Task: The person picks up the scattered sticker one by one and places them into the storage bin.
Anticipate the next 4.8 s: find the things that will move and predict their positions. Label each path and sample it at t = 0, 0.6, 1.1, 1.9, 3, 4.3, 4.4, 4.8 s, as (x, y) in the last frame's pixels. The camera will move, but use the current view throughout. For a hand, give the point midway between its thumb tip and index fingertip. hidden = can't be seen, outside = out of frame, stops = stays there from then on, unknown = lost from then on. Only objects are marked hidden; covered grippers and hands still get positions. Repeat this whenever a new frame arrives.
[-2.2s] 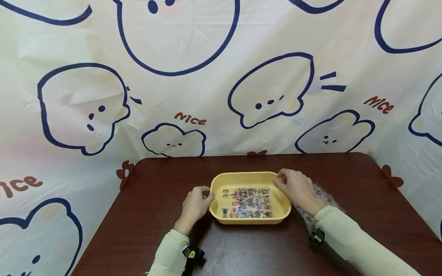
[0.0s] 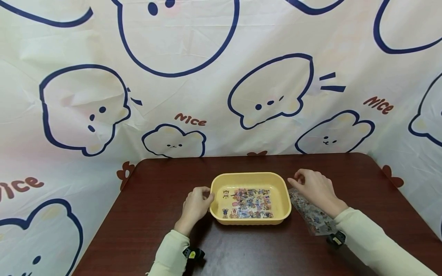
right hand: (288, 180) (293, 181) (297, 184) (306, 191) (315, 200) stops

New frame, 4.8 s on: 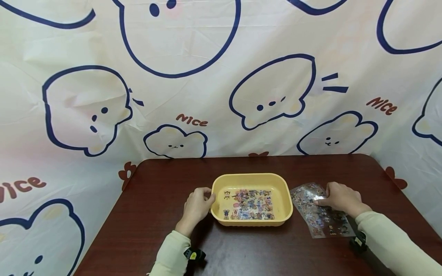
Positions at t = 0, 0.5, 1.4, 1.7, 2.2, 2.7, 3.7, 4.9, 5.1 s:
clear cartoon sticker sheet: (329, 217) (329, 215) (326, 211) (324, 209) (324, 203) (328, 198) (315, 197) (290, 199) (287, 198)
right hand: (318, 202) (321, 198) (326, 195) (326, 194) (328, 190) (334, 186) (319, 183) (294, 185) (291, 184)

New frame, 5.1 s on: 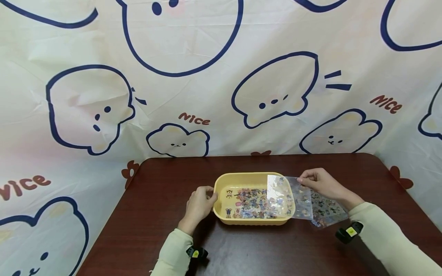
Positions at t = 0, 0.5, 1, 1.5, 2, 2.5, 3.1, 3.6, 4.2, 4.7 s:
clear cartoon sticker sheet: (289, 197) (281, 195) (275, 193) (269, 194) (264, 198) (261, 200) stops
right hand: (293, 183) (287, 180) (280, 178) (274, 178) (269, 184) (268, 185) (268, 185) (268, 183) (268, 181) (272, 180)

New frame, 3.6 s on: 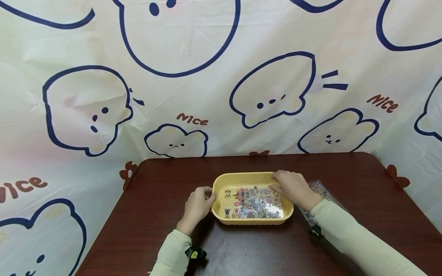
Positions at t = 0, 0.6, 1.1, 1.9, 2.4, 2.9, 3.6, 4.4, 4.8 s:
right hand: (266, 183) (266, 181) (270, 179) (279, 179) (286, 178) (293, 179) (303, 182) (313, 189) (319, 192)

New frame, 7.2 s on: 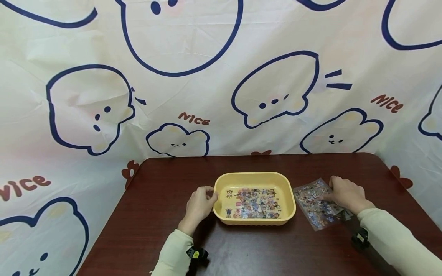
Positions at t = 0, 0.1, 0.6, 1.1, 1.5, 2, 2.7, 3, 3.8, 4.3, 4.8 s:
clear cartoon sticker sheet: (318, 201) (318, 201) (318, 199) (319, 194) (320, 191) (319, 187) (318, 182) (317, 180) (306, 181) (299, 184) (291, 187)
right hand: (322, 196) (322, 196) (326, 192) (327, 189) (327, 185) (328, 180) (328, 176) (328, 174) (315, 177) (307, 180) (298, 183)

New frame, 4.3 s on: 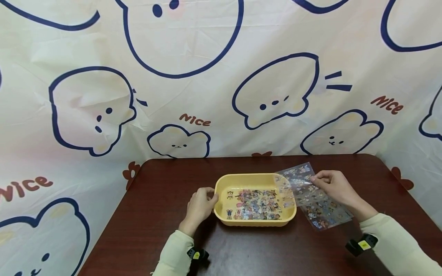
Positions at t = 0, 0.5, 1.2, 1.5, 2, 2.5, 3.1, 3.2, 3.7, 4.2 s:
clear cartoon sticker sheet: (300, 185) (291, 187) (282, 189) (278, 190) (272, 192) (268, 194) (264, 196) (264, 196) (262, 199) (260, 202)
right hand: (307, 181) (298, 184) (289, 187) (285, 188) (279, 189) (276, 189) (273, 190) (272, 191) (270, 193) (268, 194)

